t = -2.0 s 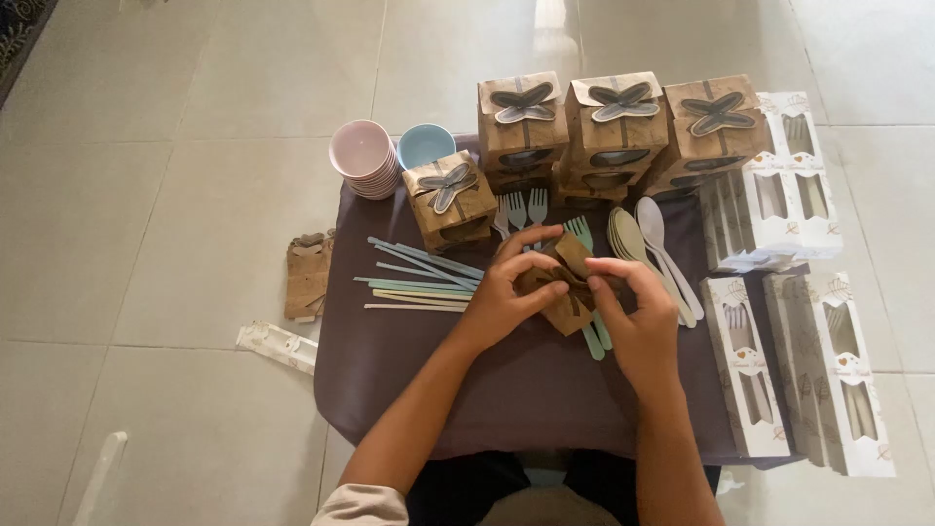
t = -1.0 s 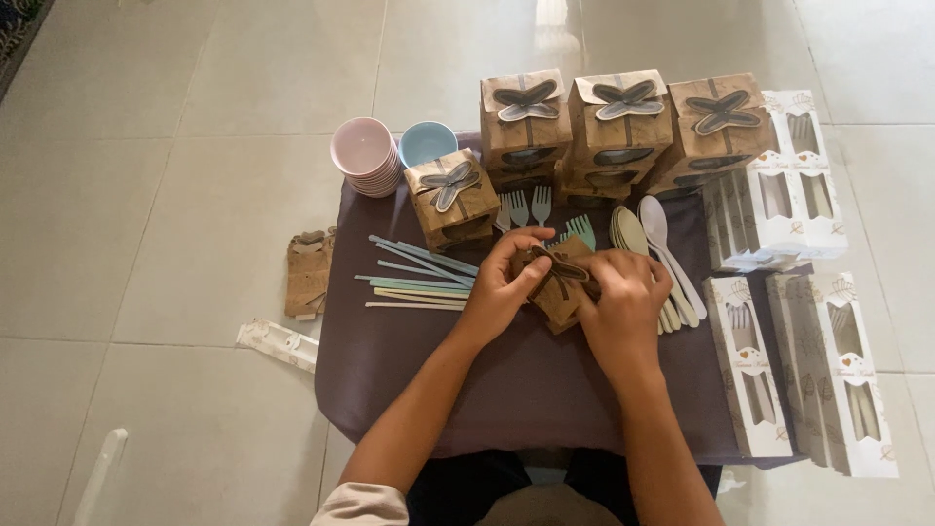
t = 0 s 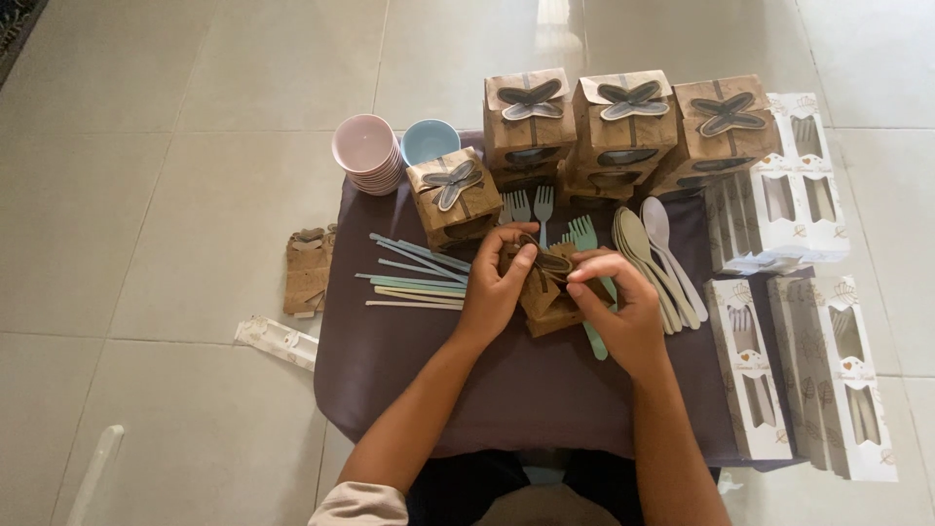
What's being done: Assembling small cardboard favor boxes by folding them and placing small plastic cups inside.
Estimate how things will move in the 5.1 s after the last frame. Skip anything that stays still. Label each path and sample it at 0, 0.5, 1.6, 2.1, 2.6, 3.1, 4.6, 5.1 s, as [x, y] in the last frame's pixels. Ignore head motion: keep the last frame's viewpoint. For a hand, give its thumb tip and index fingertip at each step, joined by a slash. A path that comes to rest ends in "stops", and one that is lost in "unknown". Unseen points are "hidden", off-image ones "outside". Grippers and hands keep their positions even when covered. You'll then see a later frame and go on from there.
brown cardboard favor box with bow: [552, 289] [557, 287] [564, 291] [568, 293] [567, 286] [573, 279] stops
left hand: [526, 243]/[532, 246] [545, 254]/[542, 250] [560, 268]/[555, 273] [564, 274]/[544, 284] [548, 253]/[532, 273] [546, 256]/[531, 276] [567, 329]/[531, 219] [557, 278]/[547, 224]
right hand: [568, 279]/[572, 276] [566, 273]/[573, 273] [572, 280]/[585, 271] [579, 286]/[585, 295] [540, 335]/[623, 274] [541, 326]/[642, 267] [586, 300]/[650, 239] [590, 275]/[615, 230]

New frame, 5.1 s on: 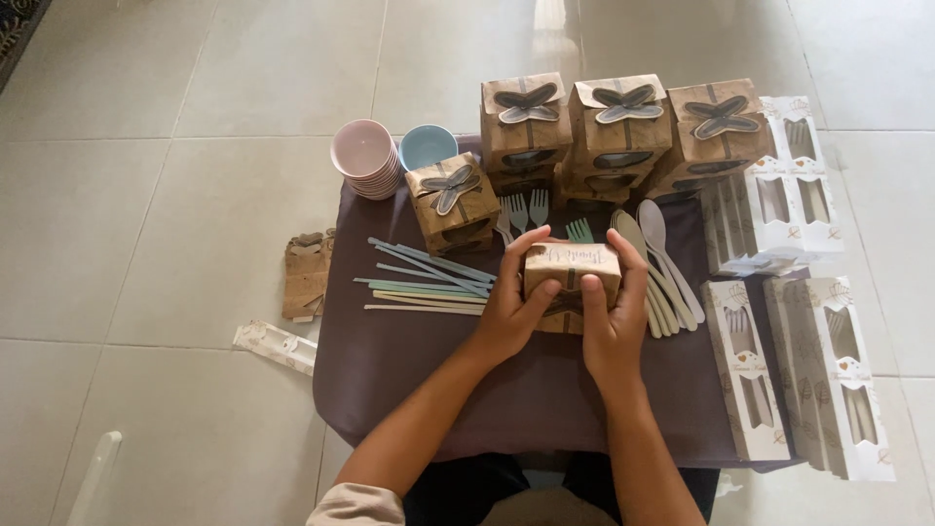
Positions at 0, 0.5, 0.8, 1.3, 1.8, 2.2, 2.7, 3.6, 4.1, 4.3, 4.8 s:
brown cardboard favor box with bow: [571, 285] [569, 287] [576, 285] [574, 287] [564, 278] [567, 263] [587, 283] [570, 291] [563, 282] [602, 280] [547, 295]
left hand: [554, 281]/[543, 227] [546, 275]/[545, 234] [572, 290]/[557, 227] [562, 288]/[551, 230] [555, 277]/[541, 220] [566, 281]/[534, 213] [539, 298]/[557, 234] [552, 292]/[550, 235] [545, 277]/[541, 222] [576, 344]/[558, 218] [535, 358]/[525, 248]
right hand: [587, 277]/[611, 233] [615, 280]/[601, 233] [627, 275]/[609, 227] [611, 282]/[620, 228] [596, 289]/[603, 245] [585, 290]/[626, 222] [574, 342]/[615, 231] [569, 351]/[570, 291] [581, 343]/[600, 261] [626, 332]/[657, 239] [667, 356]/[684, 255]

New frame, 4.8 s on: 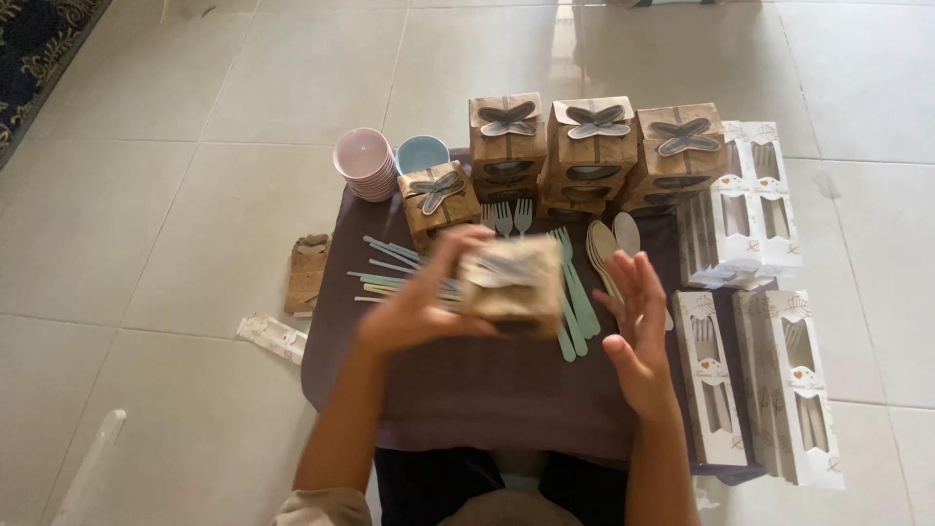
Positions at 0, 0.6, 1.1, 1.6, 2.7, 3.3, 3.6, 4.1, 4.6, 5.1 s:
brown cardboard favor box with bow: [510, 285] [427, 172] stops
brown cardboard favor box with window: [305, 275] [305, 275] [305, 275] [305, 275] [308, 256] [534, 303] [598, 321] [593, 328] stops
left hand: [494, 340]/[492, 241] [432, 217]/[398, 145] [313, 212]/[281, 162] [299, 276]/[267, 269] [295, 271]/[293, 275] [474, 309]/[471, 269] [566, 315]/[569, 263] [562, 325]/[568, 277] [558, 313]/[566, 266] [548, 316]/[546, 303]
right hand: [613, 344]/[640, 256] [592, 338]/[607, 291] [598, 340]/[608, 305] [630, 332]/[648, 309] [615, 328]/[627, 304] [573, 331]/[615, 286] [606, 341]/[633, 315] [607, 353]/[631, 327] [609, 361]/[631, 337] [616, 357]/[640, 338]

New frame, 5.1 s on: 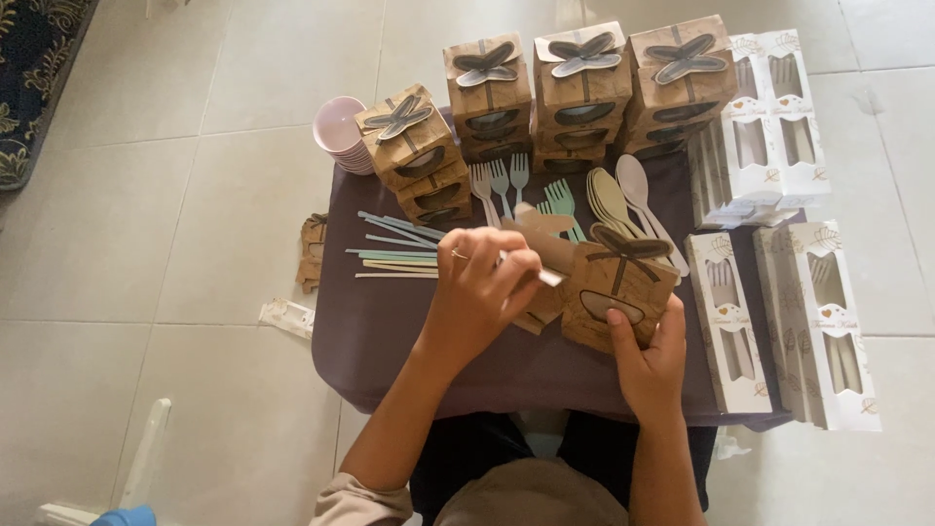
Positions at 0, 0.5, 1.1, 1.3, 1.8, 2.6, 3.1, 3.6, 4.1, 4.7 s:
brown cardboard favor box with window: [587, 285] [559, 284] [582, 275] [572, 271] [536, 248] [573, 275] [580, 272] [568, 264] [580, 222] [533, 207]
left hand: [544, 275]/[538, 262] [566, 301]/[571, 296] [571, 344]/[496, 215] [557, 328]/[485, 211] [484, 246]/[532, 236] [478, 261]/[553, 264] [590, 357]/[509, 243] [572, 320]/[501, 239] [574, 288]/[523, 202] [544, 254]/[465, 200]
right hand: [619, 312]/[644, 289] [559, 352]/[634, 237] [609, 325]/[638, 220] [620, 332]/[628, 219] [659, 326]/[673, 253] [598, 345]/[611, 323] [659, 308]/[667, 301] [622, 278]/[616, 281] [608, 250]/[623, 249] [509, 279]/[551, 276]

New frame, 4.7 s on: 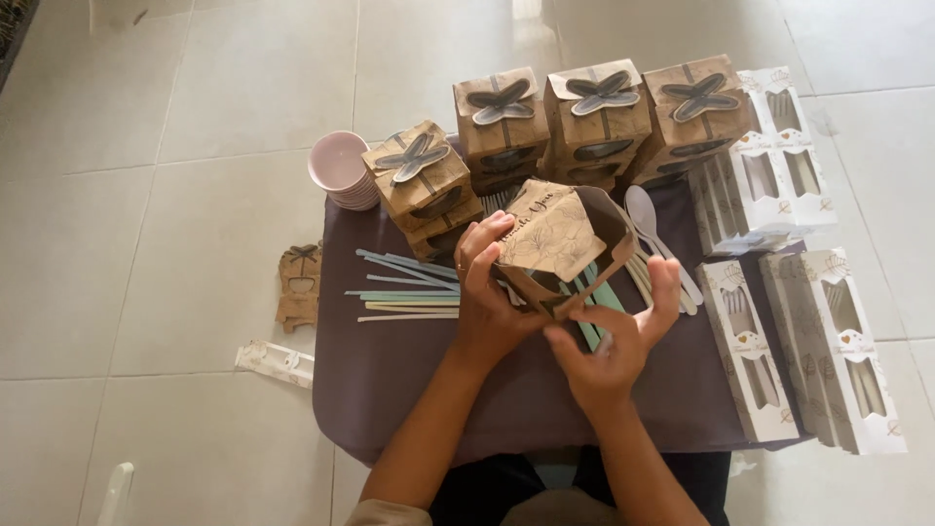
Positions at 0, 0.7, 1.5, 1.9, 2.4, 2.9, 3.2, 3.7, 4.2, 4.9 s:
brown cardboard favor box with window: [564, 248] [561, 247] [555, 264] [587, 303] [579, 249] [558, 251] [552, 250] [544, 252] [562, 259] [599, 265]
left hand: [580, 298]/[501, 248] [579, 291]/[522, 260] [561, 333]/[510, 271] [558, 377]/[539, 238] [586, 319]/[553, 245] [566, 301]/[539, 251] [567, 305]/[543, 268] [577, 310]/[560, 283] [582, 329]/[545, 281] [545, 308]/[529, 266]
right hand: [542, 325]/[585, 318] [584, 294]/[589, 284] [551, 331]/[581, 272] [601, 394]/[689, 236] [544, 315]/[699, 242] [598, 298]/[625, 280] [603, 267]/[619, 275] [587, 271]/[622, 276] [601, 272]/[610, 255] [638, 322]/[671, 266]

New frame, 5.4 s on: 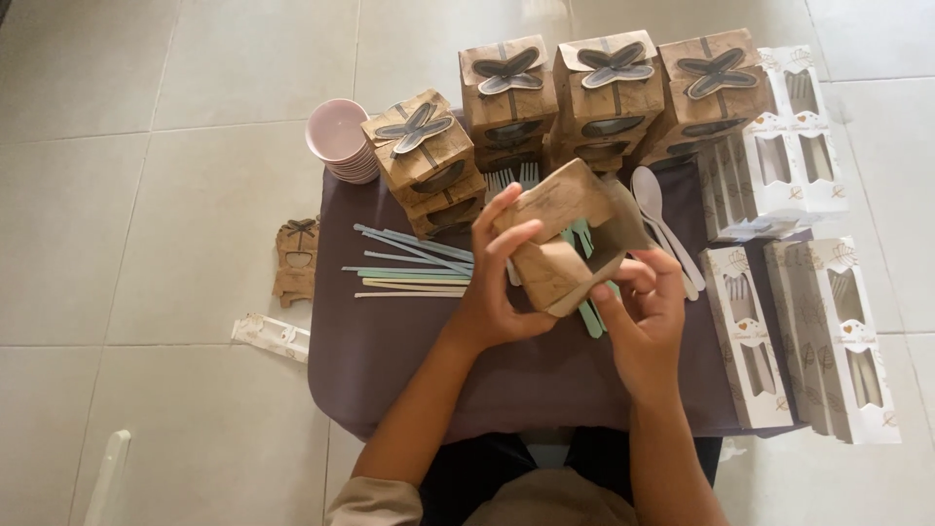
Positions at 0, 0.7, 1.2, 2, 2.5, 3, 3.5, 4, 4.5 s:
brown cardboard favor box with window: [567, 237] [558, 240] [555, 236] [575, 242] [580, 233] [579, 269] [573, 269] [577, 268] [586, 280]
left hand: [578, 324]/[537, 226] [581, 302]/[556, 233] [579, 296]/[553, 232] [583, 339]/[551, 232] [594, 318]/[551, 258] [573, 334]/[522, 204] [576, 334]/[531, 215] [580, 332]/[543, 224] [587, 345]/[551, 236]
right hand: [594, 289]/[633, 248] [594, 252]/[598, 241] [582, 273]/[587, 235] [589, 285]/[594, 259] [572, 287]/[656, 217] [620, 317]/[631, 245] [595, 300]/[601, 258] [596, 278]/[610, 242] [623, 261]/[629, 222]

